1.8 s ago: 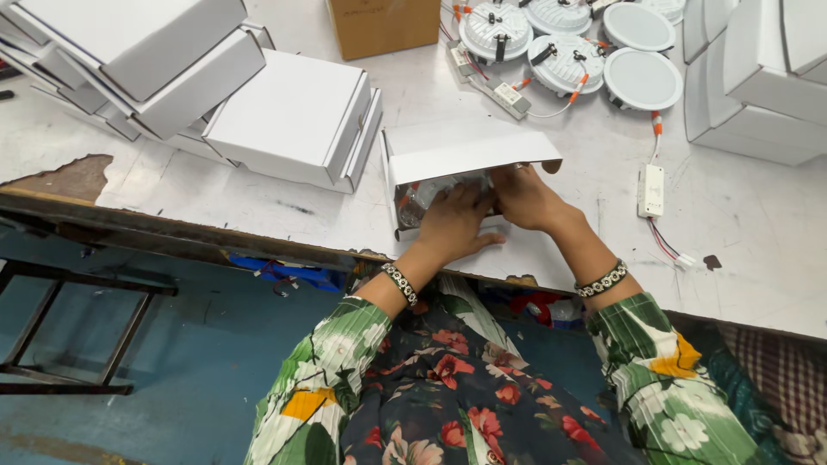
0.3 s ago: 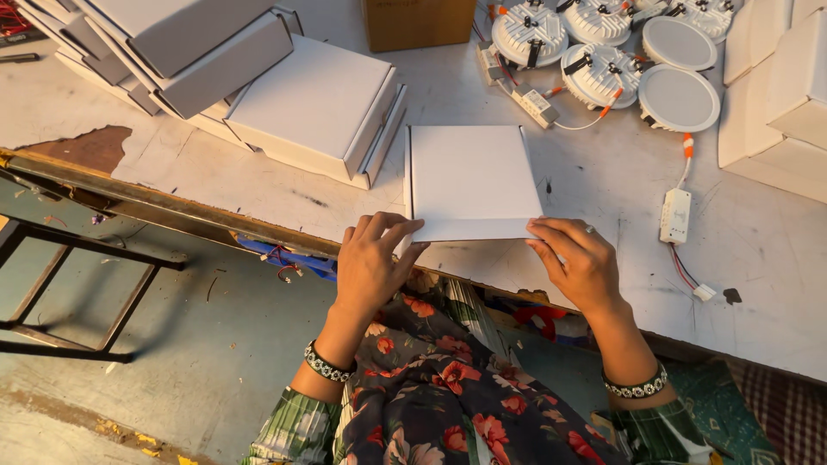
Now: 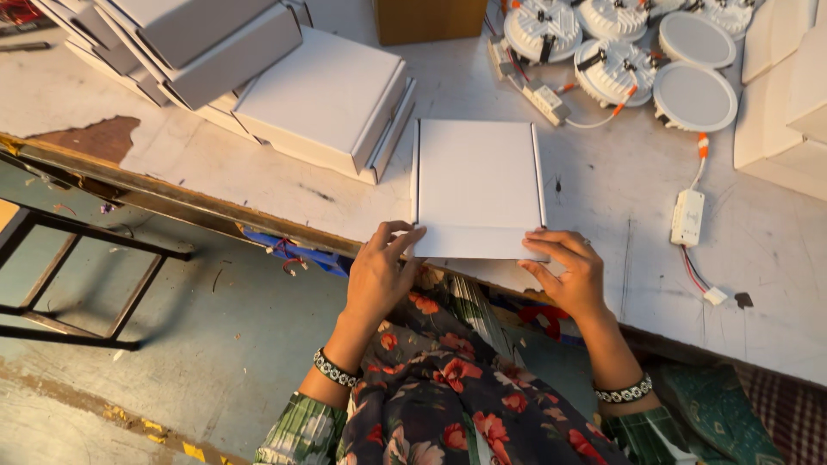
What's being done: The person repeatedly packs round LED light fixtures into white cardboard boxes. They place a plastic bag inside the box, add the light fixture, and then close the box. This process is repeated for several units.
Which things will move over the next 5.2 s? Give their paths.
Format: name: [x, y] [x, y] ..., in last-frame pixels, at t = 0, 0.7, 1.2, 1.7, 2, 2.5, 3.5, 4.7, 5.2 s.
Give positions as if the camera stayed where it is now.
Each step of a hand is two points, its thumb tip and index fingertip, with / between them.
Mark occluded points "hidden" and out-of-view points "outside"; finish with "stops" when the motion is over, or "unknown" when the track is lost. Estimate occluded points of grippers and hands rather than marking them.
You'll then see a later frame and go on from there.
white cardboard box: [477, 187] [480, 190] [479, 192] [474, 191] [474, 188] [475, 184] [474, 225] outside hidden
left hand: [419, 260]/[422, 230] [419, 251]/[410, 235] [419, 254]/[400, 230] [410, 250]/[403, 233] [416, 263]/[390, 211] [416, 247]/[417, 197] [387, 222]/[388, 195] [394, 219]/[392, 209] [353, 146]/[312, 111]
right hand: [525, 262]/[528, 246] [542, 245]/[545, 239] [540, 256]/[551, 236] [538, 249]/[540, 233] [525, 261]/[549, 213] [522, 259]/[530, 218] [477, 292]/[481, 268] outside [578, 240]/[586, 223]

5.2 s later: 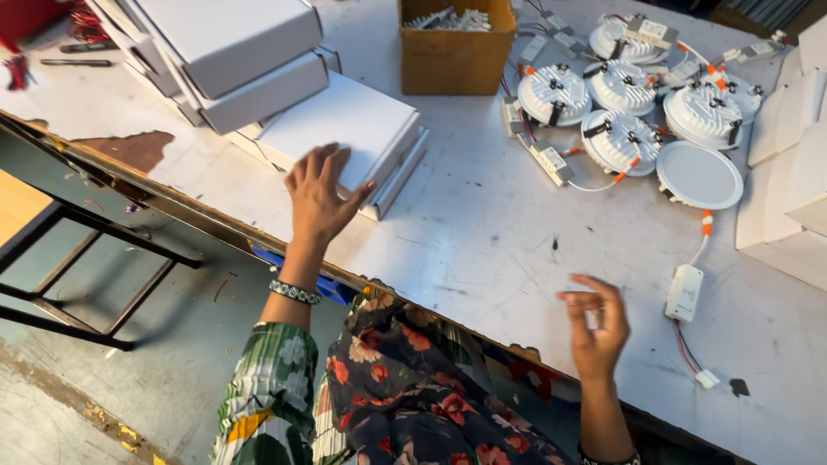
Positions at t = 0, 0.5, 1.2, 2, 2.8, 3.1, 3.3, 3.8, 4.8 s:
white cardboard box: [230, 35] [242, 27] [350, 84] [509, 288] [475, 298] [491, 267] [494, 275] [481, 270] [475, 241]
clear plastic bag: hidden hidden hidden hidden hidden hidden [461, 272] [461, 272] [522, 228]
left hand: [370, 182]/[338, 147] [203, 23]/[161, 45] [293, 66]/[251, 45] [424, 278]/[413, 211] [436, 299]/[422, 274] [467, 333]/[458, 274] [450, 344]/[454, 306] [461, 354]/[460, 331] [478, 310]/[457, 258]
right hand: [573, 297]/[582, 282] [500, 298]/[500, 287] [487, 297]/[490, 288] [570, 329]/[564, 302] [510, 369]/[549, 298] [492, 343]/[519, 295] [543, 311]/[580, 269] [616, 187]/[647, 166] [556, 251]/[548, 260]

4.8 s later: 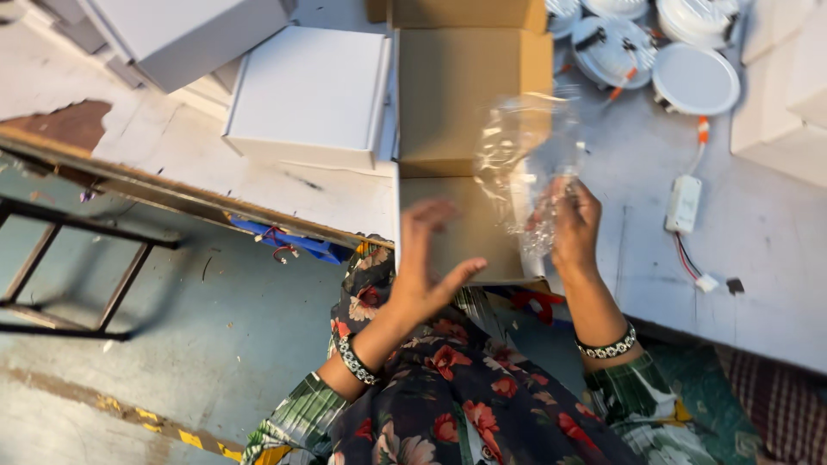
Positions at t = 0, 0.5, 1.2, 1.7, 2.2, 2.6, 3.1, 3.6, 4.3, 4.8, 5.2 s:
round LED light fixture with driver: [695, 79] [695, 79] [695, 79] [695, 79] [696, 74] [701, 127] [683, 165] [550, 257] [499, 234] [488, 226] [483, 216]
clear plastic bag: [530, 168] [494, 179] [497, 183] [510, 196] [512, 189] [506, 200] [484, 199] [457, 179] [435, 171] [415, 198] [437, 182]
left hand: [483, 263]/[454, 209] [445, 180]/[437, 167] [437, 190]/[383, 137] [499, 256]/[499, 238] [501, 261]/[504, 237] [497, 257]/[498, 238] [479, 235]/[479, 229] [492, 204]/[497, 185] [504, 171]/[508, 149] [508, 204]/[523, 177] [504, 202]/[519, 181]
right hand: [556, 187]/[548, 198] [566, 224]/[531, 189] [535, 226]/[532, 230] [591, 199]/[584, 200] [689, 83]/[708, 100] [702, 150]/[738, 140] [693, 186]/[728, 172] [590, 253]/[590, 228] [520, 263]/[538, 228] [512, 255]/[536, 215] [508, 251]/[533, 217]

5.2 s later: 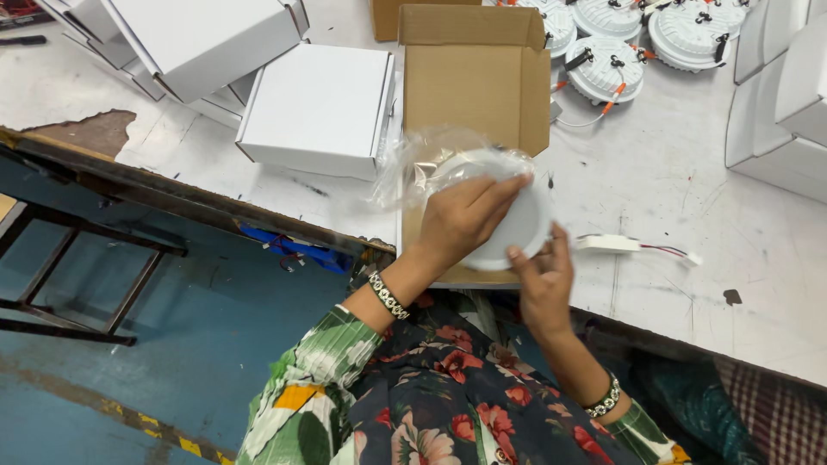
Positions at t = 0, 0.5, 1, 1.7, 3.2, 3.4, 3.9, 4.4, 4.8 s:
white cardboard box: [472, 181] [472, 181] [472, 181] [472, 181] [472, 181] [472, 181] [474, 198] [479, 205] [466, 199]
round LED light fixture with driver: [488, 209] [495, 213] [521, 186] [478, 220] [463, 233] stops
clear plastic bag: [446, 171] [535, 181] [536, 138] [485, 219] [470, 249] stops
left hand: [509, 198]/[523, 177] [537, 274]/[555, 246] [465, 243]/[464, 237] [504, 282]/[506, 274] [433, 216]/[430, 208] [425, 184]/[419, 150] [422, 193]/[427, 169] [443, 201]/[449, 186] [420, 181]/[423, 172]
right hand: [513, 248]/[537, 216] [518, 251]/[553, 205] [545, 229]/[548, 201] [494, 273]/[479, 253] [533, 170]/[534, 154] [588, 127]/[583, 120] [603, 91]/[572, 91] [634, 114]/[586, 85] [606, 112]/[562, 92]

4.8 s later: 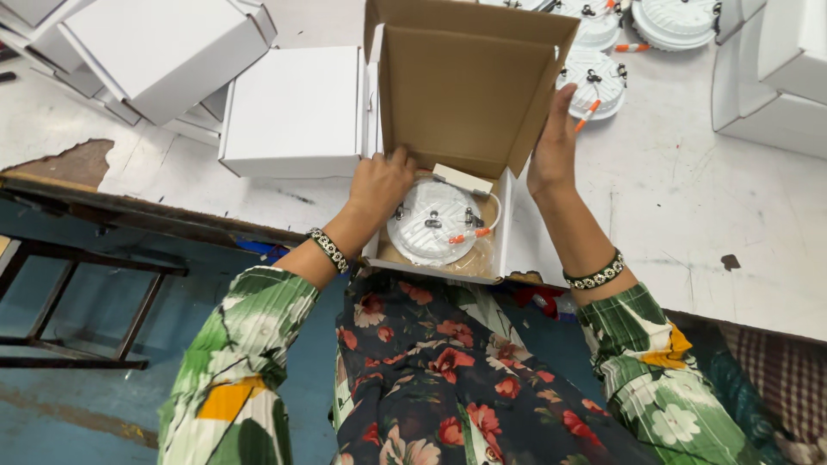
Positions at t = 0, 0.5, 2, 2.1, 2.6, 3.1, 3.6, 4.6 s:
white cardboard box: [446, 191] [445, 195] [439, 212] [435, 212] [423, 210] [443, 198] [447, 209] [456, 198]
left hand: [400, 177]/[402, 168] [405, 195]/[408, 189] [375, 203]/[348, 173] [383, 206]/[335, 161] [364, 232]/[366, 201] [386, 270]/[395, 240] [390, 273]/[385, 263] [400, 278]/[397, 230]
right hand: [573, 90]/[530, 74] [570, 120]/[534, 93] [532, 158]/[515, 160] [546, 156]/[517, 157] [514, 252]/[535, 229] [512, 269]/[510, 248] [527, 263]/[523, 261] [513, 270]/[511, 217]

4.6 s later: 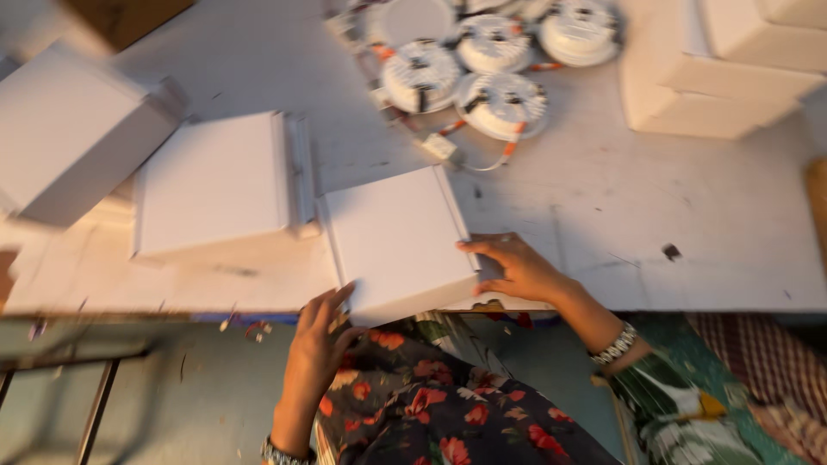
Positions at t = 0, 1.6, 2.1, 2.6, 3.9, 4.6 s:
white cardboard box: [213, 185] [213, 185] [213, 185] [213, 185] [443, 269] [433, 251]
left hand: [363, 330]/[350, 283] [382, 323]/[381, 307] [307, 301]/[306, 292] [148, 240]/[147, 248] [368, 208]/[352, 183] [342, 208]/[315, 186]
right hand: [473, 296]/[459, 246] outside [653, 122]/[674, 111] [386, 267]/[377, 252] [499, 284]/[502, 257] [440, 305]/[438, 279]

